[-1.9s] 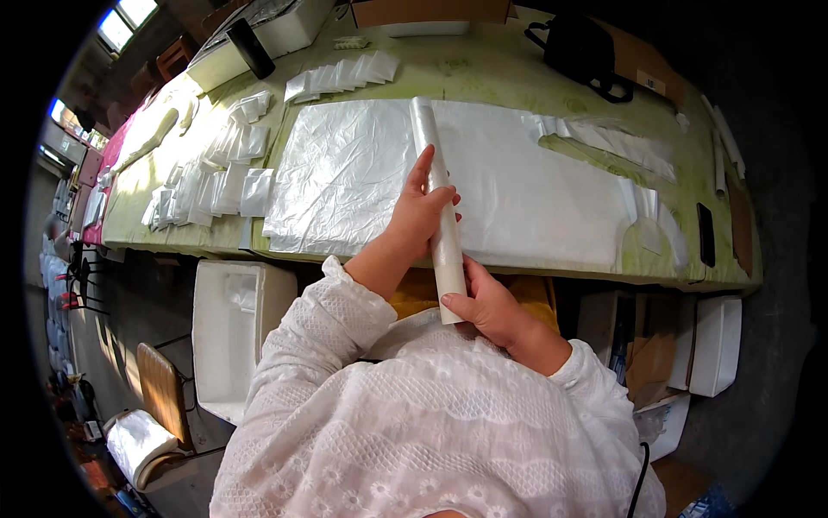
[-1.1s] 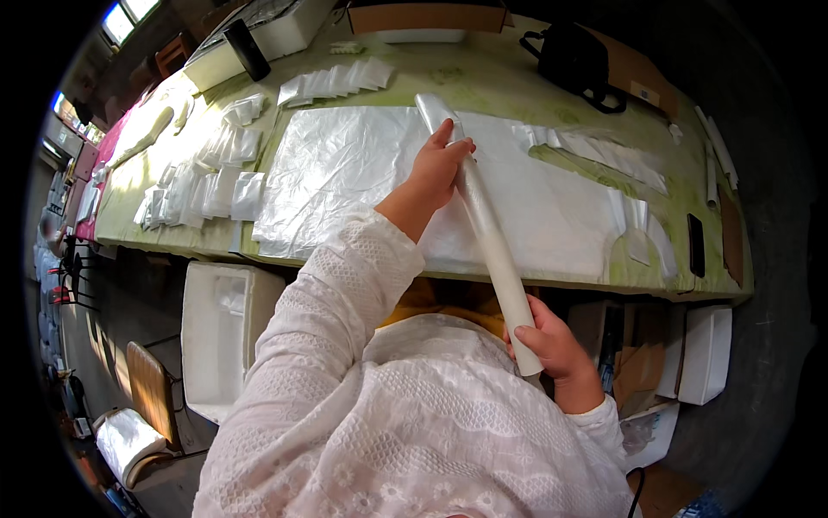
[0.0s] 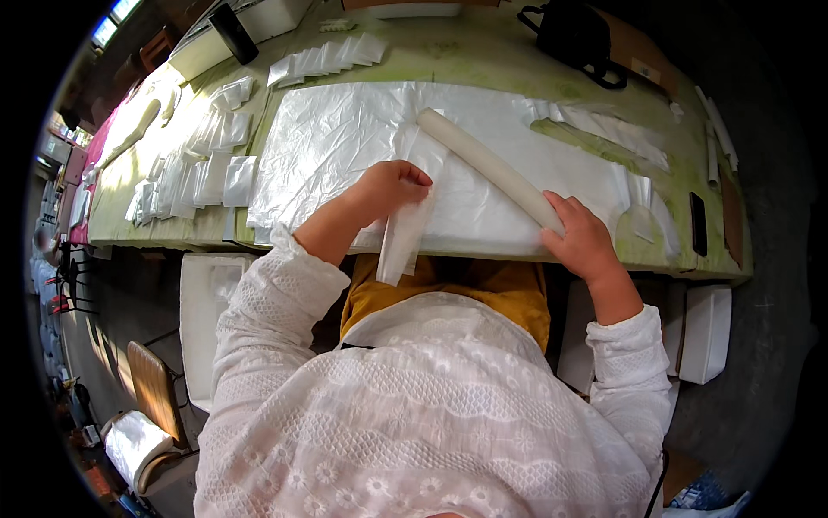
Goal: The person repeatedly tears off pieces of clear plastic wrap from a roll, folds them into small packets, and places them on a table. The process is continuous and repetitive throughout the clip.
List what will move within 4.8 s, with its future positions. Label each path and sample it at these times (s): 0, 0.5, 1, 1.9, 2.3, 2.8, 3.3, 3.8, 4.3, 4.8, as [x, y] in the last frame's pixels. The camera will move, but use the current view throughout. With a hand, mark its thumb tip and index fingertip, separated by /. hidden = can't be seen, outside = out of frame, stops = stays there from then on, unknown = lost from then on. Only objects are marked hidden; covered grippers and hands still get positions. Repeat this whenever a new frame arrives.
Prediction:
white tube: [498, 170] [523, 171] stops
clear plastic bag: [411, 207] [436, 220] [442, 223] [448, 211] [447, 235] [443, 229] [439, 189] [441, 194] [421, 246] [250, 178]
left hand: [424, 195]/[424, 188] [435, 289]/[440, 281] [416, 259]/[441, 223] [462, 234]/[454, 178] [442, 269]/[445, 215] [409, 244]/[429, 209] [420, 204]/[412, 201] [437, 213]/[434, 177] [414, 246]/[429, 247] [243, 182]/[238, 162]
right hand: [548, 233]/[549, 195] [476, 259]/[447, 225] [456, 246]/[449, 238] [457, 194]/[466, 189] [459, 253]/[466, 227] [471, 233]/[460, 217] [455, 203]/[464, 207] [454, 201]/[455, 174] [436, 266]/[434, 246] [446, 282]/[441, 275]

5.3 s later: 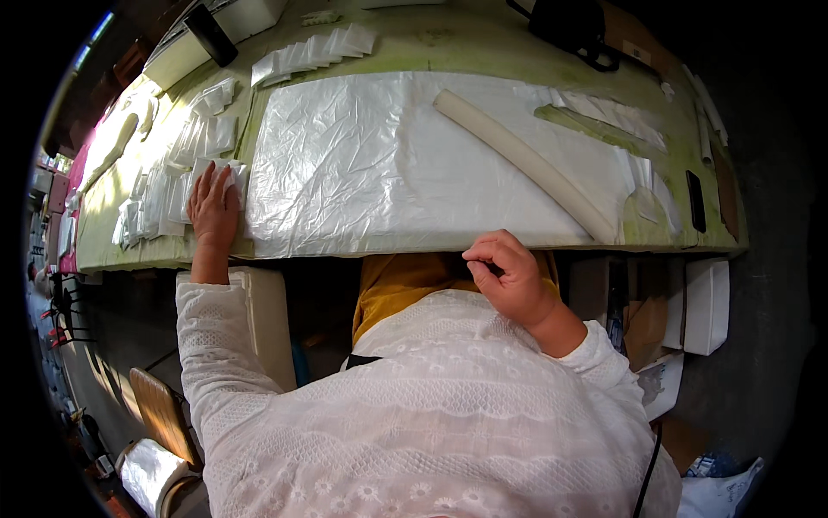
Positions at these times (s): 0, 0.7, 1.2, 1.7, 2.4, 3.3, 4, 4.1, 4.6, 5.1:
white tube: [532, 162] [523, 154] [532, 177] [502, 178] stops
clear plastic bag: [442, 162] [442, 162] [442, 162] [442, 162] [431, 151] [434, 151] [432, 150] [435, 151] [447, 180] [440, 174]
left hand: [230, 189]/[226, 168] [244, 194]/[245, 180] [287, 178]/[288, 165] [553, 247]/[570, 221] [587, 228]/[580, 214] [586, 210]/[577, 208] [584, 209]/[576, 209] [589, 214]/[577, 208] [549, 113]/[535, 102] [429, 137]/[429, 115]
right hand: [478, 266]/[476, 258] [570, 215]/[573, 186] [537, 241]/[551, 207] [594, 235]/[594, 218] [605, 258]/[608, 250] [603, 231]/[603, 222] [588, 211]/[590, 191] [598, 190]/[608, 161] [618, 175]/[639, 160] [625, 181]/[627, 170]

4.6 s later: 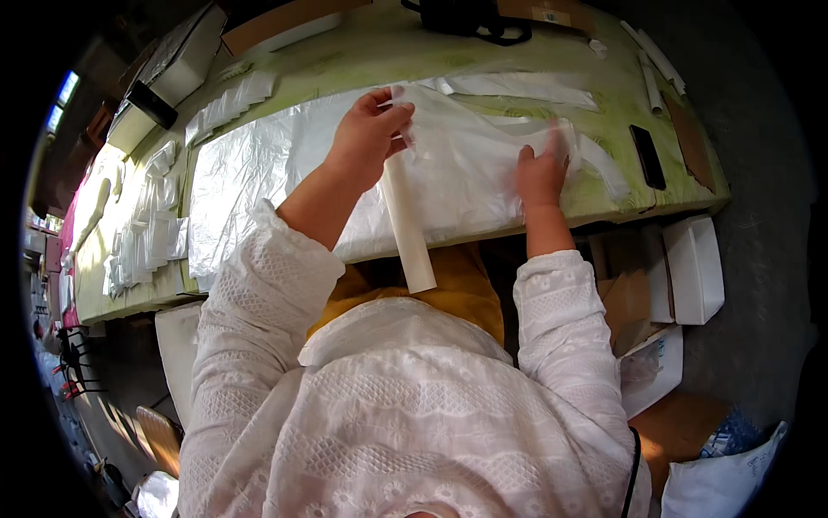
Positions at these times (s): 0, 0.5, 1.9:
white tube: [399, 192] [399, 192] [326, 199]
clear plastic bag: [369, 194] [362, 190] [364, 160]
left hand: [409, 104]/[402, 97] [313, 163]/[309, 143] [313, 226]/[294, 211]
right hand: [532, 143]/[552, 120] [541, 148]/[541, 135] [320, 226]/[302, 195]

